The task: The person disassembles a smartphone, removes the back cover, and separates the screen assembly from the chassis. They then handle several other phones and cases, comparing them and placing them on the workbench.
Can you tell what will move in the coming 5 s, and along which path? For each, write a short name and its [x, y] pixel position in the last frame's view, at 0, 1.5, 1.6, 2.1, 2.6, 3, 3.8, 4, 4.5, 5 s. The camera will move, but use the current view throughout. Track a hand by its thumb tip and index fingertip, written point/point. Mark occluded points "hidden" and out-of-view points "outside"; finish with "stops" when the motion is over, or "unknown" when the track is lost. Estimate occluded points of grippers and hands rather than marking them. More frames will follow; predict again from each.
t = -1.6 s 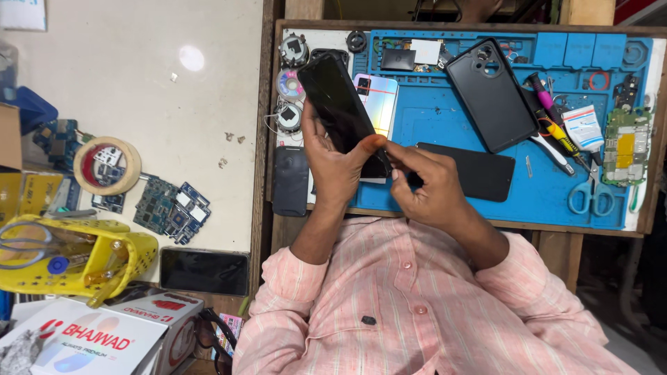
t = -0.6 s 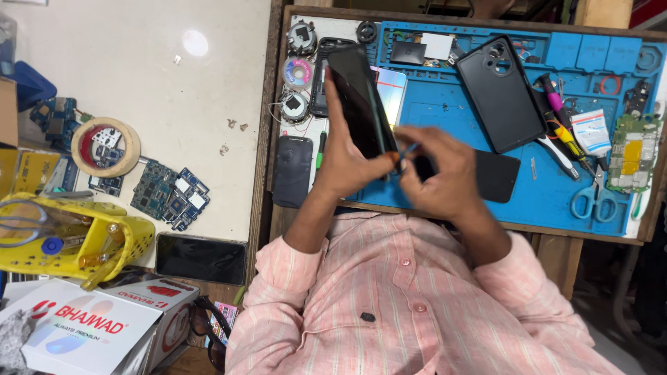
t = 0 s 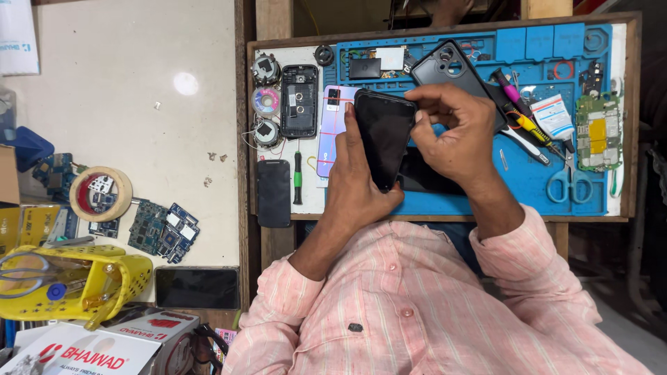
teal smartphone with white sticker: [382, 135] [343, 156] [340, 156] [335, 157] [336, 152] [293, 145] [272, 142] [270, 141] [260, 148] [268, 157]
black textured phone case: [387, 131] [408, 151] [412, 150] [417, 153] [417, 161] [411, 168] [403, 171] [401, 173] stops
left hand: [394, 188]/[340, 108] [322, 189]/[359, 136] [322, 189]/[358, 130] [314, 189]/[351, 129] [296, 143]/[351, 124] [239, 149]/[300, 115] [219, 151]/[268, 115] [217, 151]/[265, 115] [214, 157]/[276, 104] [232, 173]/[285, 116]
right hand: [419, 113]/[410, 94] [423, 157]/[445, 102] [427, 155]/[450, 101] [433, 156]/[450, 107] [432, 162]/[437, 127] [427, 168]/[429, 136] [416, 171]/[415, 142] [415, 172]/[414, 143] [415, 174]/[413, 147] [416, 175]/[415, 149]

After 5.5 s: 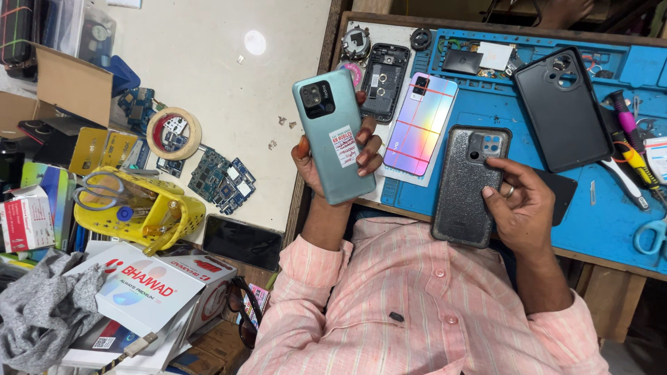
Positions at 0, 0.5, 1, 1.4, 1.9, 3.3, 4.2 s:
teal smartphone with white sticker: [333, 136] [334, 136] [334, 132] [336, 131] [366, 123] [348, 141] [348, 141]
black textured phone case: [471, 185] [470, 186] [459, 186] [444, 152] [427, 161] [423, 148] [420, 133]
left hand: [298, 143]/[361, 95] [298, 143]/[360, 94] [298, 139]/[356, 91] [301, 136]/[357, 90] [369, 136]/[348, 92] [304, 132]/[366, 87] [311, 131]/[371, 90]
right hand: [486, 187]/[492, 160] [484, 188]/[491, 160] [473, 187]/[478, 159] [454, 165]/[461, 129] [439, 173]/[429, 157] [431, 157]/[427, 125] [424, 160]/[433, 127]

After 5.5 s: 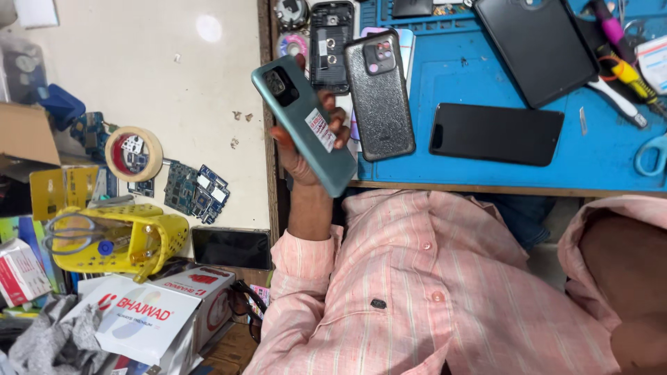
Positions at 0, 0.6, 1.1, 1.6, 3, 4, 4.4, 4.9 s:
teal smartphone with white sticker: [305, 125] [354, 107] [373, 124] [371, 123] [359, 117] [410, 109] [421, 107] [427, 103]
left hand: [274, 133]/[302, 68] [292, 131]/[321, 63] [293, 136]/[357, 59] [293, 130]/[377, 75] [305, 114]/[364, 70] [377, 116]/[361, 56] [372, 101]/[366, 92] [379, 99]/[381, 86]

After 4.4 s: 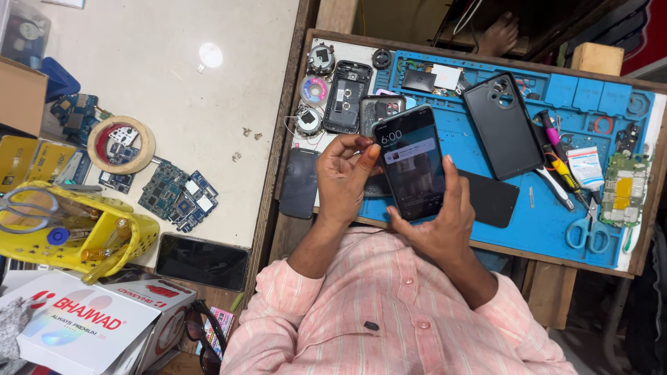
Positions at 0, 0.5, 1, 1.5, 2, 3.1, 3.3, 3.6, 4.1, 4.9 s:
teal smartphone with white sticker: [413, 164] [417, 162] [418, 163] [417, 163] [394, 165] [504, 159] [518, 159] [510, 163] [515, 160] [506, 160]
black textured phone case: [377, 112] [377, 112] [377, 112] [377, 112] [377, 112] [383, 146] [382, 140] [381, 137] [280, 106] [233, 130]
left hand: [373, 151]/[369, 142] [378, 150]/[380, 141] [382, 148]/[378, 142] [380, 147]/[377, 142] [356, 153]/[354, 150] [394, 184]/[363, 128] [411, 183]/[376, 117] [391, 171]/[375, 111] [306, 142]/[260, 89] [254, 146]/[206, 109]
right hand: [389, 210]/[451, 156] [396, 201]/[456, 160] [396, 202]/[455, 159] [397, 201]/[454, 161] [389, 204]/[435, 171] [461, 204]/[530, 163] [471, 204]/[537, 166] [490, 215]/[516, 164] [570, 205]/[473, 168] [562, 206]/[465, 167]

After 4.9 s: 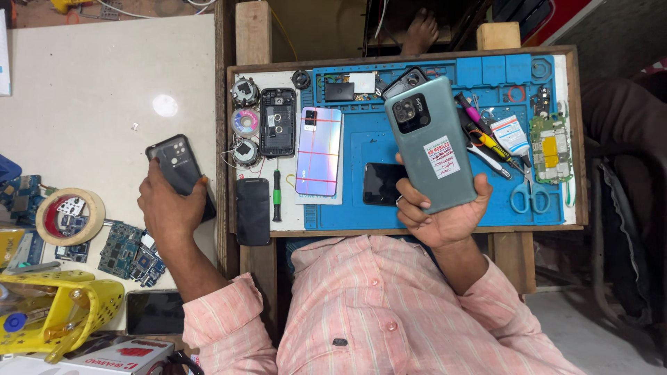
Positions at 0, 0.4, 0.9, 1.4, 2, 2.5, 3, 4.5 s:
teal smartphone with white sticker: [430, 145] [422, 148] [398, 163] [394, 163] [333, 171] [148, 188] [179, 192] [190, 184]
left hand: [207, 185]/[151, 161] [275, 173]/[244, 142] [379, 179]/[372, 155] [373, 178]/[368, 156] [330, 168]/[338, 154] [146, 176]/[143, 170] [176, 184]/[160, 181] [421, 223]/[432, 169]
right hand: [488, 175]/[398, 159] [480, 180]/[389, 164] [458, 182]/[379, 184] [454, 188]/[381, 183] [353, 241]/[370, 160] [415, 190]/[429, 159] [425, 194]/[444, 160] [465, 187]/[464, 170]

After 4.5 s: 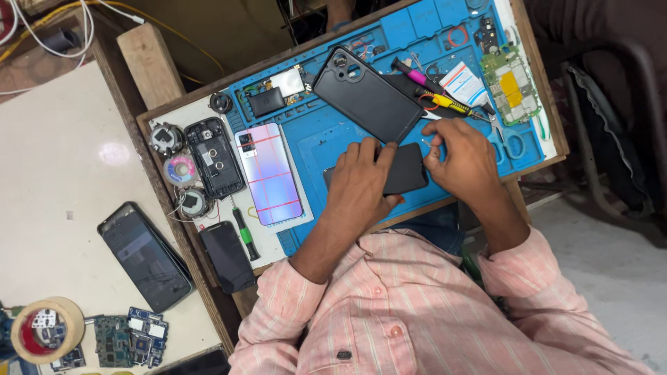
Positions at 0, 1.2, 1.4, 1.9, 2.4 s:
left hand: [401, 203]/[394, 145] [394, 216]/[384, 163] [393, 213]/[383, 163] [392, 212]/[382, 165] [394, 195]/[388, 152]
right hand: [434, 149]/[427, 132] [431, 99]/[431, 87] [419, 69]/[425, 61] [416, 114]/[421, 95] [429, 209]/[417, 154]

